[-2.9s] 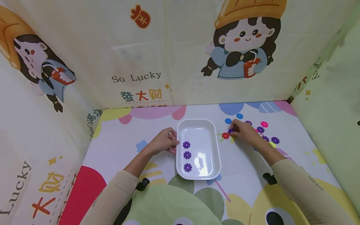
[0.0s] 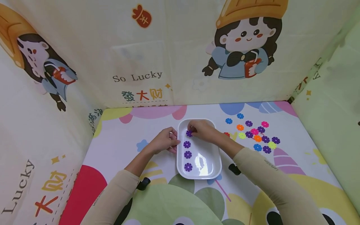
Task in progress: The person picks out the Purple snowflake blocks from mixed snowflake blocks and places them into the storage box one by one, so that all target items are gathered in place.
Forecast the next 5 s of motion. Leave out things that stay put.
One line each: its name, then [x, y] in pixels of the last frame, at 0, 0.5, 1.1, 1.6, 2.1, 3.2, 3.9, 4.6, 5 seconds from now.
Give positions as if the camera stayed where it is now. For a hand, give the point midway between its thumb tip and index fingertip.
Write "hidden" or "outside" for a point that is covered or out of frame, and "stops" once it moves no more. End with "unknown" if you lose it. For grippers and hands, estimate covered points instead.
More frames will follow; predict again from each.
right hand: [189, 133] [188, 134] [187, 135] [187, 136] [187, 136] [207, 133] [239, 137] [265, 145] [268, 150]

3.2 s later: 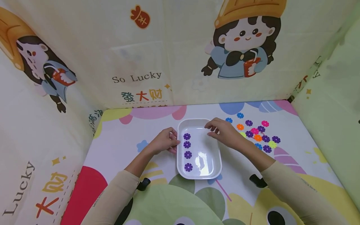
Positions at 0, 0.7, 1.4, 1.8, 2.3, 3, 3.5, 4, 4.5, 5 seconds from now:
purple snowflake block: [267, 149] [267, 149] [267, 149] [267, 149] [267, 148] [268, 148] [265, 147] [254, 141] [239, 136] [220, 137]
right hand: [207, 133] [239, 137] [265, 144] [269, 149] [269, 150] [270, 151] [268, 149] [257, 142] [241, 137] [221, 138]

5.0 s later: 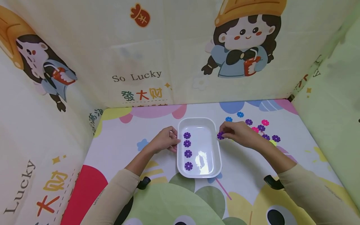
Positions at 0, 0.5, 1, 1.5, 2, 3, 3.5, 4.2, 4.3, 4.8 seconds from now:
purple snowflake block: [220, 136] [207, 139] [200, 147] [197, 152] [197, 158] [198, 165] stops
right hand: [222, 137] [207, 140] [199, 148] [195, 154] [195, 159] [195, 166] [195, 166] [200, 157] [203, 155] [229, 139]

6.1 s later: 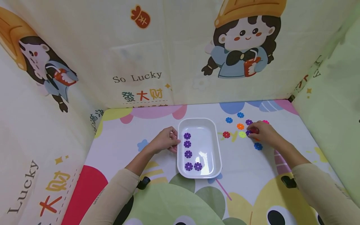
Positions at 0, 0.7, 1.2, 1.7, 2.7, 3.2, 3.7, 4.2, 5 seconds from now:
purple snowflake block: [249, 133] [249, 133] [249, 133] [247, 131] [219, 133] [207, 138] [201, 143] [198, 147] [197, 152]
right hand: [249, 134] [250, 134] [250, 134] [249, 131] [220, 133] [207, 138] [200, 144] [196, 148] [194, 153]

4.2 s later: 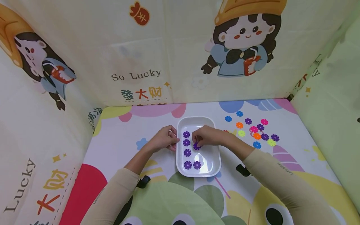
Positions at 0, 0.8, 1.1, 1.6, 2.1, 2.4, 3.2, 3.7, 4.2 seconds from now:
right hand: [195, 147] [193, 152] [193, 153] [194, 153] [194, 150] [198, 148] [233, 137] [257, 132] [274, 133]

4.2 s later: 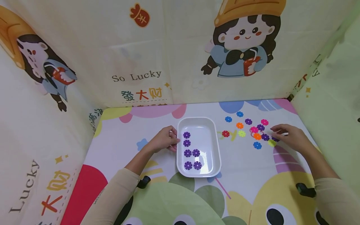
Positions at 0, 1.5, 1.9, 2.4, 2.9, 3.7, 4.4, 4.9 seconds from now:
purple snowflake block: [276, 138] [276, 137] [276, 136] [276, 134] [263, 130] [229, 128] [203, 134] [196, 138]
right hand: [274, 133] [279, 139] [279, 139] [278, 135] [265, 131] [230, 129] [202, 135] [195, 139]

